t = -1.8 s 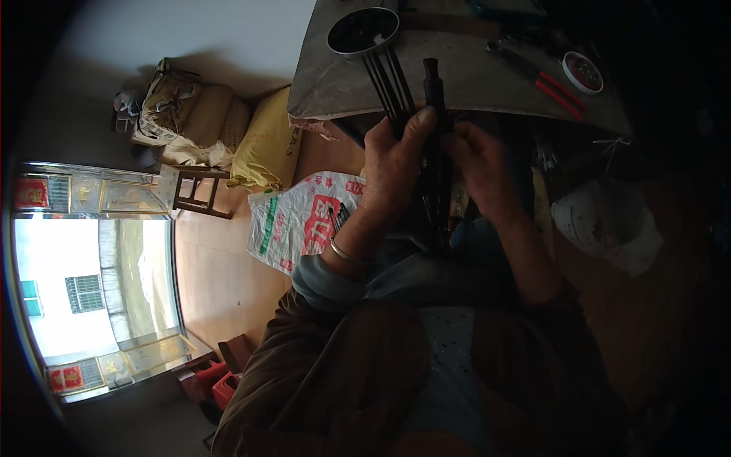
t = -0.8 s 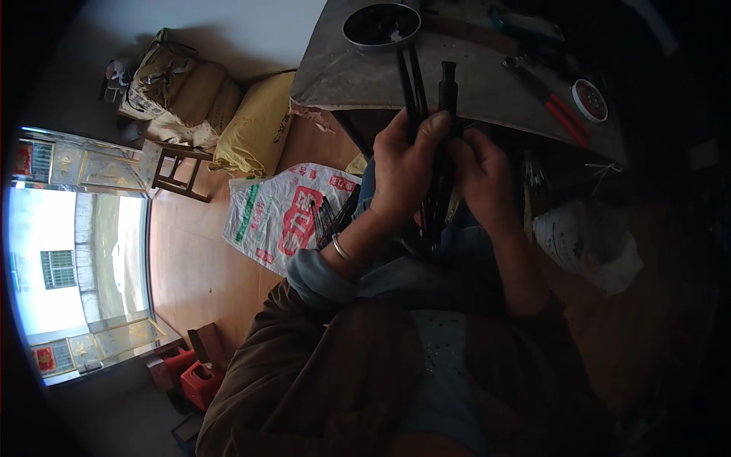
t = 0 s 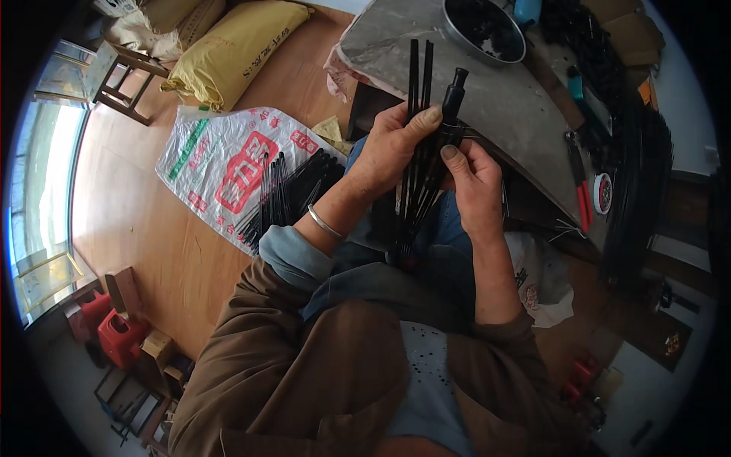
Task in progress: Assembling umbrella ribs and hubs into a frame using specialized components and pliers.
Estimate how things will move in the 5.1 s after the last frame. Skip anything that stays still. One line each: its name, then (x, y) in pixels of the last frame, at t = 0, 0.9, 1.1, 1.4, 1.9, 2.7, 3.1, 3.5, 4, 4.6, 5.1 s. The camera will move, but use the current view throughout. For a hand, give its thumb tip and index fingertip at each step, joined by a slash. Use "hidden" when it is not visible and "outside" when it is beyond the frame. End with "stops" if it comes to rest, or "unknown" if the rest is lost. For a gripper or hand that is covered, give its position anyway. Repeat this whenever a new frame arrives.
black umbrella shaft with ribs: (434, 149) (452, 159) (460, 162) (470, 169) (473, 177) (477, 181) (477, 182) (478, 185) (482, 186) (481, 186) (478, 194)
left hand: (435, 109)/(443, 116) (464, 121)/(465, 123) (472, 126)/(472, 127) (484, 136)/(481, 134) (488, 145)/(489, 135) (494, 158)/(489, 138) (496, 161)/(493, 140) (498, 165)/(496, 145) (497, 172)/(495, 153) (499, 170)/(494, 152) (501, 176)/(505, 165)
right hand: (445, 147)/(437, 148) (463, 152)/(457, 152) (470, 157)/(464, 156) (477, 164)/(468, 167) (487, 173)/(479, 171) (487, 177)/(485, 178) (486, 179)/(481, 181) (488, 181)/(482, 185) (487, 183)/(478, 185) (484, 186)/(478, 191) (477, 189)/(470, 198)

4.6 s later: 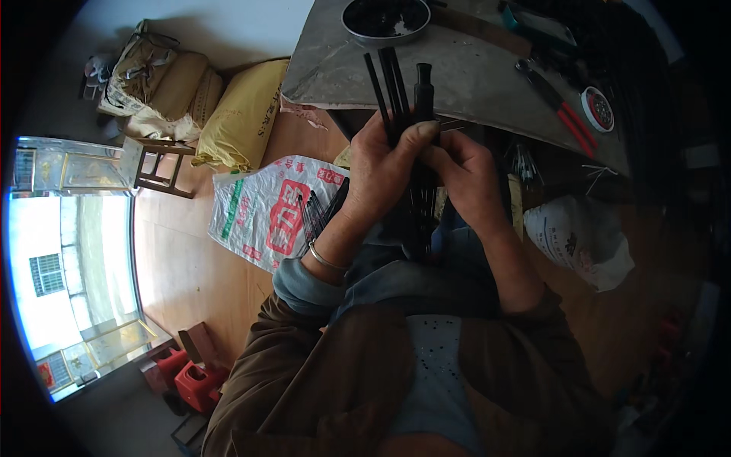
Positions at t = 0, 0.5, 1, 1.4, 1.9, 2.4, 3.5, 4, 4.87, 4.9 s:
black umbrella shaft with ribs: (423, 149) (417, 156) (421, 159) (425, 161) (427, 164) (447, 165) (438, 158) (434, 152) (445, 157) (448, 157)
red-handled pliers: (557, 104) (557, 104) (557, 104) (557, 104) (557, 104) (557, 104) (553, 101) (564, 90) (492, 189) (491, 190)
left hand: (425, 126)/(424, 114) (415, 129)/(428, 119) (415, 133)/(431, 122) (415, 131)/(433, 123) (416, 135)/(440, 131) (443, 142)/(468, 146) (432, 129)/(451, 120) (430, 119)/(448, 140) (450, 124)/(457, 139) (452, 124)/(459, 139)
right hand: (425, 147)/(427, 155) (418, 153)/(422, 164) (420, 162)/(433, 176) (430, 155)/(438, 167) (433, 158)/(428, 130) (449, 172)/(438, 143) (558, 120)/(565, 118) (563, 103)/(569, 110) (501, 204)/(510, 190) (494, 208)/(505, 194)

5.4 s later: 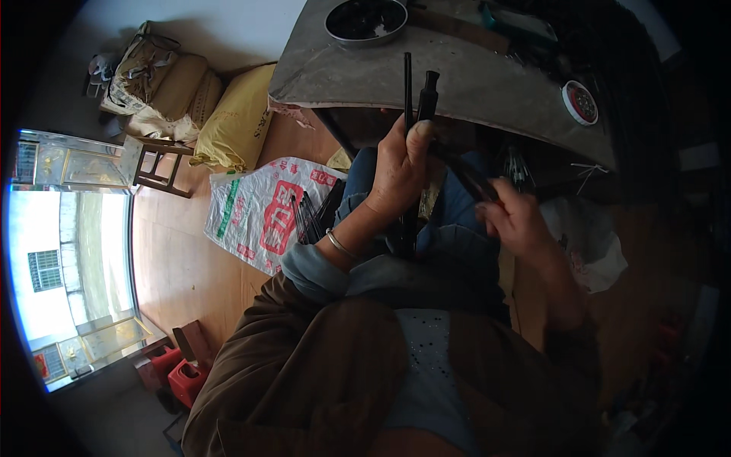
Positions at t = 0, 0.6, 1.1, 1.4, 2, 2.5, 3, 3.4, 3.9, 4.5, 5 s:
black umbrella shaft with ribs: (418, 152) (434, 155) (431, 158) (432, 159) (429, 158) (434, 161) (432, 162) (430, 160) (441, 166) (429, 159) (430, 156)
red-handled pliers: (480, 191) (498, 207) (502, 210) (503, 216) (510, 214) (501, 222) (506, 227) (506, 226) (524, 211) (531, 188) (505, 212)
left hand: (426, 121)/(435, 132) (434, 126)/(450, 145) (428, 128)/(447, 151) (428, 132)/(444, 149) (429, 131)/(447, 149) (434, 136)/(451, 155) (432, 134)/(449, 157) (426, 127)/(446, 159) (447, 130)/(459, 156) (441, 119)/(449, 145) (448, 124)/(450, 146)
right hand: (482, 210)/(480, 191) (515, 225)/(500, 234) (507, 250)/(501, 246) (509, 217)/(496, 228) (530, 227)/(510, 244) (497, 235)/(472, 250) (490, 236)/(477, 256) (489, 237)/(488, 257) (514, 231)/(524, 223) (531, 194)/(537, 173) (491, 231)/(488, 225)

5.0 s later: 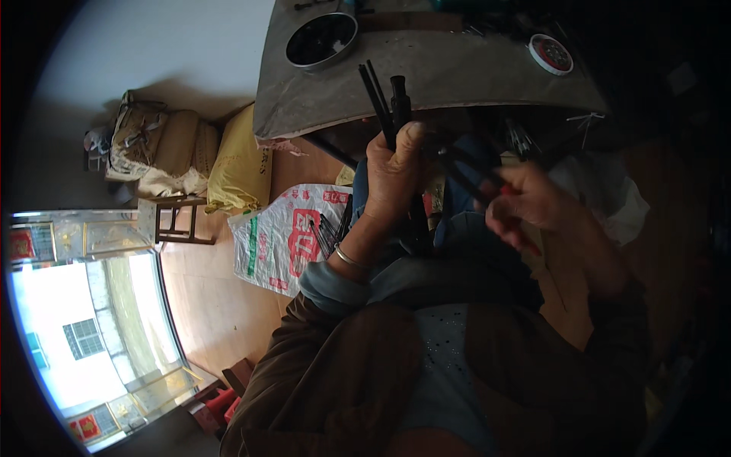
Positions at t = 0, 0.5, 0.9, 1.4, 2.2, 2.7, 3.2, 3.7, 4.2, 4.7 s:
black umbrella shaft with ribs: (407, 154) (404, 157) (406, 159) (408, 160) (398, 162) (400, 155) (396, 150) (396, 139) (401, 136) (407, 133)
red-handled pliers: (485, 189) (482, 199) (484, 201) (489, 205) (478, 171) (472, 193) (465, 198) (509, 170) (548, 43) (555, 35)
left hand: (412, 119)/(425, 139) (382, 111)/(418, 131) (387, 115)/(421, 137) (396, 119)/(424, 144) (386, 114)/(418, 138) (380, 102)/(429, 138) (378, 99)/(427, 136) (375, 93)/(412, 116) unknown
right hand: (486, 210)/(484, 205) (495, 226)/(486, 219) (497, 209)/(493, 217) (508, 212)/(501, 233) (502, 203)/(485, 177) (473, 198)/(454, 206) (464, 200)/(459, 238) (513, 164)/(498, 149) (552, 51)/(556, 45) (555, 41)/(561, 38)

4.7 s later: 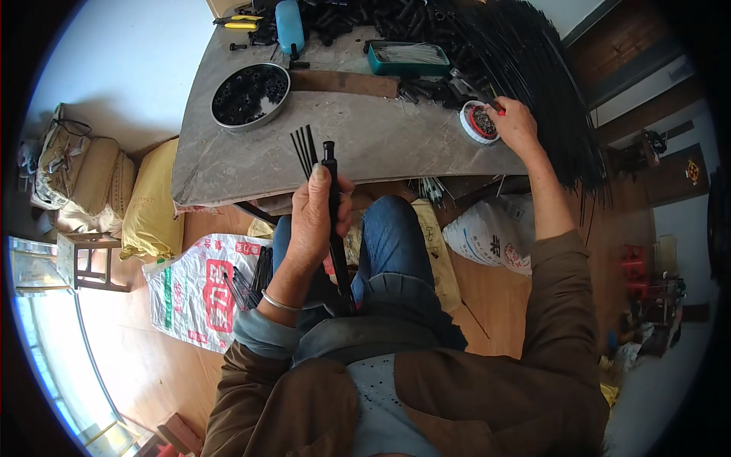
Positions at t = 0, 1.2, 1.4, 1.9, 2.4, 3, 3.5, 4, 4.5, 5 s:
black umbrella shaft with ribs: (332, 215) (314, 246) (310, 242) (309, 241) (307, 234) (306, 238) (307, 239) (308, 240) (308, 239) (325, 242)
red-handled pliers: (489, 101) (344, 170) (340, 165) (354, 175) (350, 197) (347, 199) (350, 197) (351, 197) (358, 193) (402, 269)
left hand: (316, 166)/(348, 189) (303, 204)/(332, 214) (292, 201)/(329, 211) (284, 199)/(330, 204) (280, 193)/(329, 184) (280, 193)/(331, 187) (283, 194)/(330, 189) (284, 194)/(333, 190) (281, 193)/(338, 199) (304, 189)/(356, 219)
right hand: (488, 107)/(494, 103) (325, 169)/(327, 176) (318, 170)/(323, 175) (325, 179)/(328, 182) (323, 205)/(321, 214) (322, 203)/(322, 220) (324, 204)/(313, 194) (325, 204)/(316, 195) (331, 207)/(332, 201) (393, 284)/(385, 279)

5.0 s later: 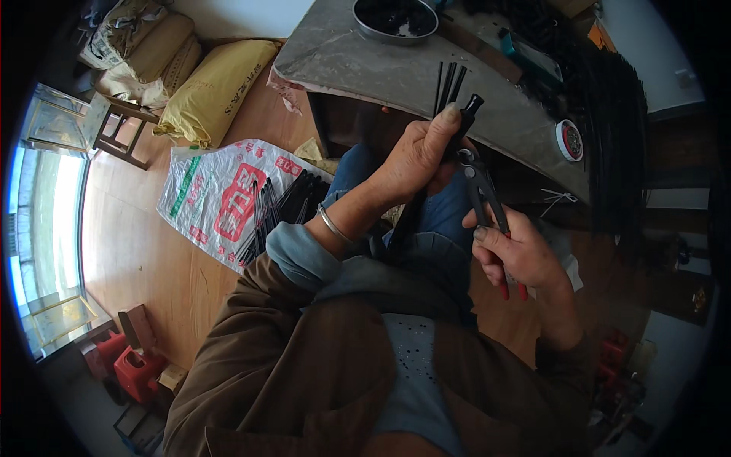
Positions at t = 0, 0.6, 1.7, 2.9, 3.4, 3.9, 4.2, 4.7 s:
black umbrella shaft with ribs: (436, 163) (423, 151) (448, 145) (423, 147) (419, 149) (421, 150) (421, 151) (415, 149)
red-handled pliers: (490, 221) (563, 144) (577, 127) (477, 139) (473, 139) (475, 140) (475, 143) (482, 145)
left hand: (450, 106)/(467, 159) (424, 91)/(445, 139) (454, 96)/(463, 137) (430, 96)/(449, 119) (426, 98)/(449, 121) (432, 98)/(451, 121) (431, 97)/(454, 124) (420, 90)/(451, 132)
right hand: (478, 230)/(468, 224) (553, 152)/(550, 142) (575, 133)/(578, 133) (459, 123)/(449, 141) (454, 122)/(444, 139) (454, 124)/(446, 138) (449, 125)/(441, 130) (467, 145)/(459, 159)

